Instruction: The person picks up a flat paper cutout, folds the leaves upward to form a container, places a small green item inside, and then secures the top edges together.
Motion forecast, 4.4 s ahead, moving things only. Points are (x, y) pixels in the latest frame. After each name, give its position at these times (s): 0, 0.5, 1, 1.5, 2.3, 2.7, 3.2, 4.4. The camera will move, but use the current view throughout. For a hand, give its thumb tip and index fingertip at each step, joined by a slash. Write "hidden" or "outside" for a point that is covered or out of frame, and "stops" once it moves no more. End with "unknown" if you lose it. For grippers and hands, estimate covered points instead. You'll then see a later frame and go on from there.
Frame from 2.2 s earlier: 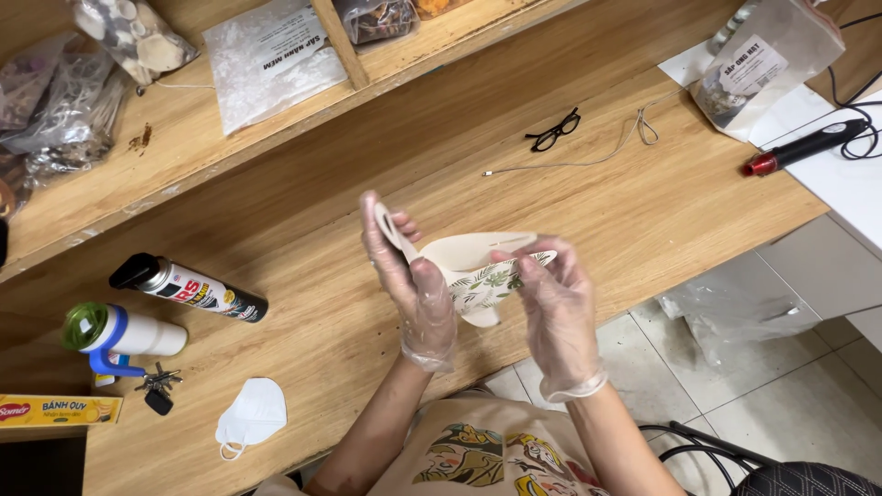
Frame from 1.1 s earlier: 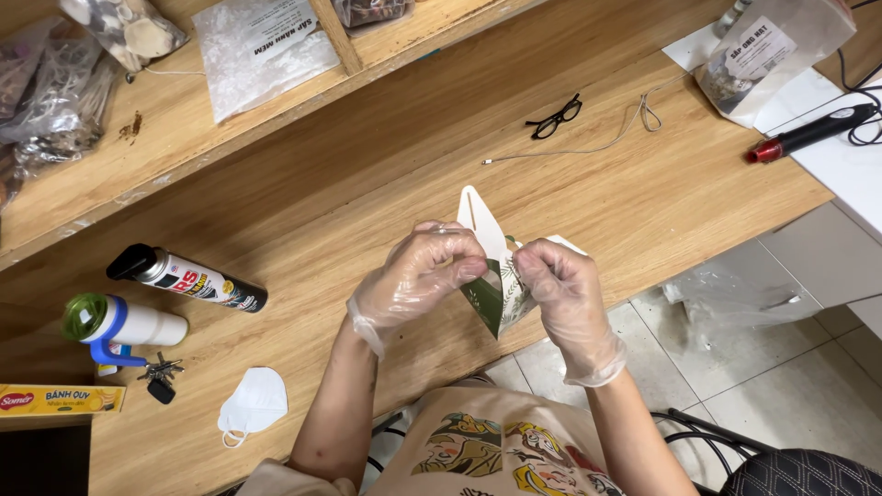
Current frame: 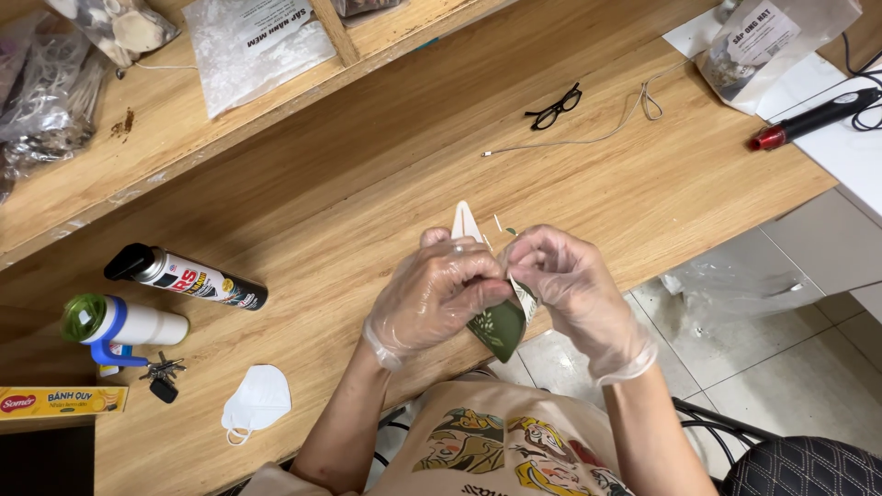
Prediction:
green and white leaf-print paper gift box: (502, 306) (477, 268) (467, 262) (506, 291) (512, 292) (516, 296) (521, 289) (510, 274)
left hand: (514, 293)/(501, 288) (469, 230)/(467, 235) (419, 249)/(417, 250) (478, 236)/(468, 274) (496, 247)/(477, 269) (490, 253)/(492, 228) (494, 256)/(494, 265) (492, 221)/(485, 245)
right hand: (523, 265)/(520, 249) (529, 246)/(533, 206) (525, 251)/(501, 223) (543, 251)/(543, 273) (534, 254)/(537, 287) (530, 248)/(544, 252) (522, 293)/(533, 271) (511, 250)/(505, 232)

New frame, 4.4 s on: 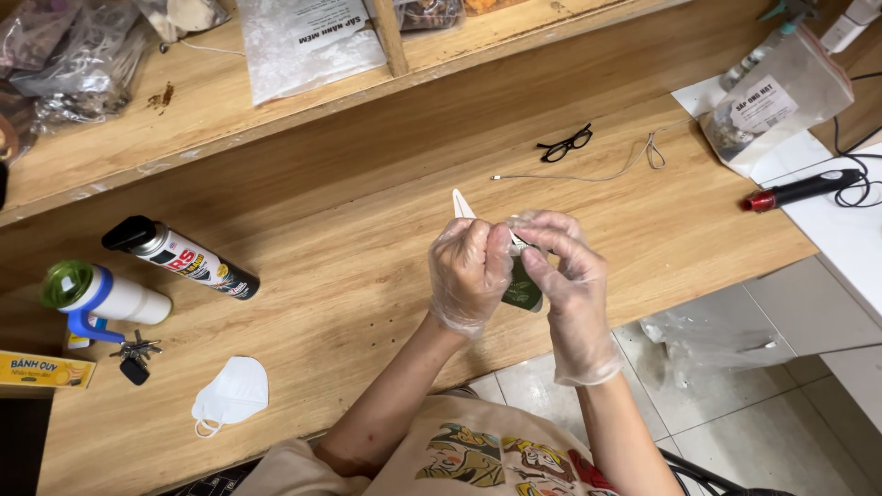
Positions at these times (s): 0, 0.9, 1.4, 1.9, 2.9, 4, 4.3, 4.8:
green and white leaf-print paper gift box: (520, 277) (529, 251) (525, 248) (523, 232) (518, 226) (521, 223) (518, 249) (517, 260)
left hand: (506, 224)/(495, 247) (517, 241)/(511, 219) (521, 243)/(518, 261) (529, 266)/(532, 256) (525, 254)/(528, 247) (521, 245)/(513, 247) (509, 239)/(501, 246) (517, 244)/(508, 250)
right hand: (522, 254)/(518, 235) (565, 249)/(564, 243) (543, 261)/(548, 249) (542, 267)/(543, 243) (536, 261)/(537, 245) (522, 253)/(535, 244) (520, 260)/(527, 253) (526, 263)/(526, 263)

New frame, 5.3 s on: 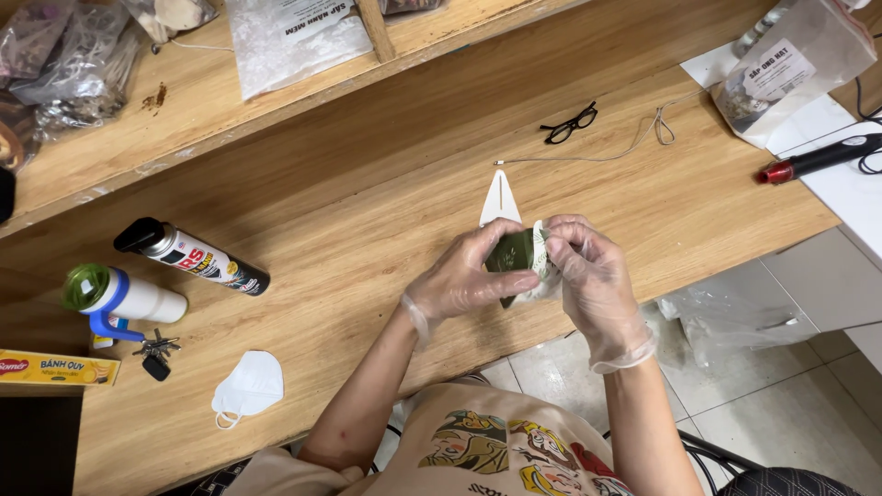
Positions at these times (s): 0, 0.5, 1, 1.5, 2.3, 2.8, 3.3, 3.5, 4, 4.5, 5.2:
green and white leaf-print paper gift box: (520, 258) (514, 274) (517, 255) (515, 250) (505, 253) (496, 249) (538, 258) (548, 257) (573, 257) (585, 245) (562, 253)
left hand: (533, 282)/(528, 237) (510, 274)/(517, 263) (521, 246)/(523, 243) (517, 227)/(507, 237) (492, 222)/(492, 213) (464, 211)/(500, 225) (495, 217)/(540, 218) (512, 225)/(540, 216) (547, 264)/(535, 206) (544, 243)/(541, 236) (522, 220)/(530, 227)
right hand: (553, 243)/(548, 241) (543, 259)/(531, 250) (533, 265)/(539, 259) (519, 265)/(524, 262) (533, 260)/(527, 246) (627, 252)/(655, 199) (589, 279)/(582, 263) (593, 289)/(585, 275) (592, 252)/(597, 252) (598, 252)/(602, 250) (568, 244)/(577, 244)

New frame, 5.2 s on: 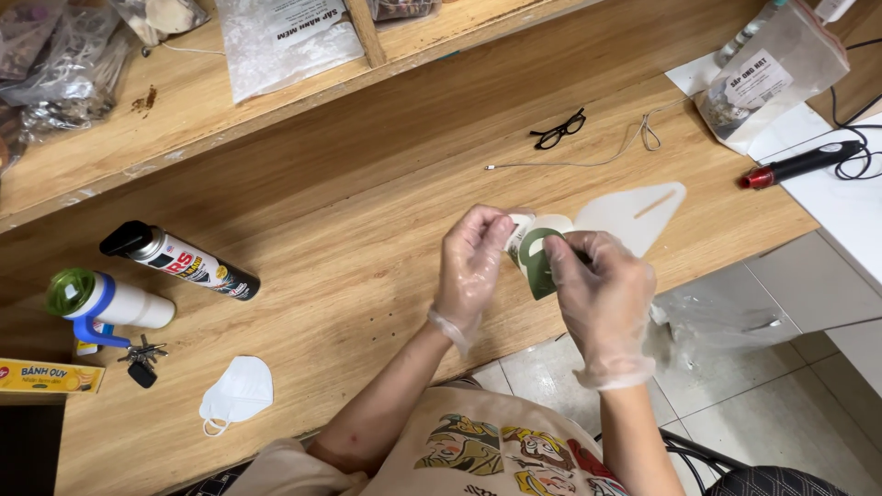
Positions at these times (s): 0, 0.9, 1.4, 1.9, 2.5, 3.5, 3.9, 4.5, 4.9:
green and white leaf-print paper gift box: (546, 252) (533, 256) (531, 264) (541, 261) (533, 228) (554, 223) (534, 218) (522, 232) (507, 248)
left hand: (505, 220)/(514, 228) (507, 227)/(516, 231) (512, 230)/(518, 231) (514, 244)/(517, 236) (508, 237)/(504, 240) (515, 237)/(501, 231) (510, 247)/(502, 248) (504, 270)/(499, 268) (495, 278)/(489, 276)
right hand: (551, 243)/(560, 243) (547, 243)/(547, 236) (542, 250)/(539, 239) (555, 241)/(552, 237) (516, 252)/(535, 259) (520, 249)/(537, 247) (518, 250)/(532, 243) (518, 256)/(529, 255) (522, 261)/(524, 265)

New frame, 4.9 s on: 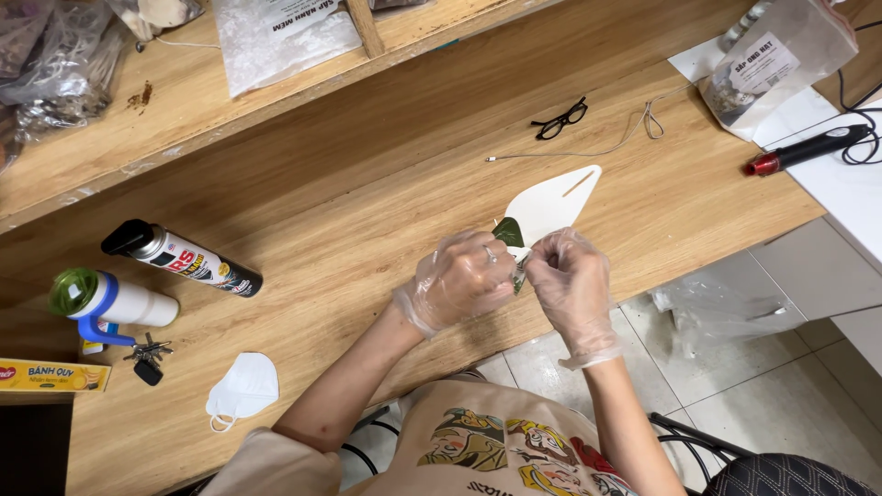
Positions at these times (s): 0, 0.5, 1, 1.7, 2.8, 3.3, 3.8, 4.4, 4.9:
green and white leaf-print paper gift box: (521, 245) (535, 226) (534, 225) (529, 222) (545, 218) (541, 252) (548, 308) (543, 296) (543, 225)
left hand: (507, 275)/(500, 273) (511, 237)/(499, 242) (517, 236)/(514, 250) (506, 225)/(505, 245) (518, 232)/(507, 247) (506, 220)/(497, 222) (529, 275)/(522, 279) (532, 288)/(531, 284) (544, 258)/(527, 196)
right hand: (535, 260)/(537, 264) (515, 256)/(533, 259) (526, 257)/(542, 253) (521, 259)/(543, 252) (526, 252)/(549, 253) (559, 250)/(559, 256) (552, 275)/(554, 291) (559, 286)/(562, 291) (534, 258)/(546, 257)

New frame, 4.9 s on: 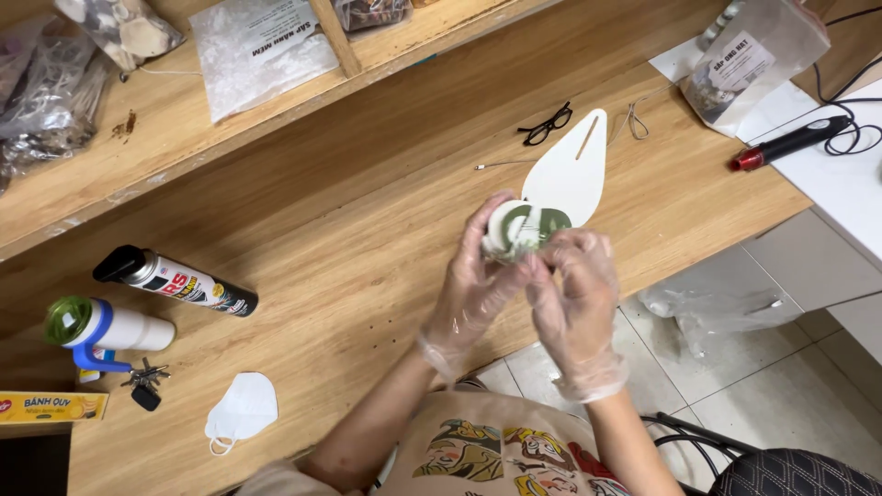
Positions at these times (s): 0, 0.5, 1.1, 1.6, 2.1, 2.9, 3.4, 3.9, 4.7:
green and white leaf-print paper gift box: (529, 230) (503, 241) (557, 263) (521, 284) (515, 285) (515, 289) (519, 306) (498, 234) (509, 257)
left hand: (531, 263)/(512, 202) (484, 243)/(481, 206) (547, 270)/(539, 222) (528, 319)/(524, 249) (512, 327)/(515, 274) (528, 318)/(525, 250) (524, 282)/(528, 272) (468, 223)/(476, 195) (493, 239)/(508, 205)
right hand: (523, 264)/(534, 261) (585, 256)/(690, 221) (560, 272)/(559, 240) (541, 281)/(533, 243) (530, 280)/(533, 272) (539, 274)/(538, 250) (534, 253)/(528, 251) (558, 223)/(560, 189) (498, 288)/(504, 250)

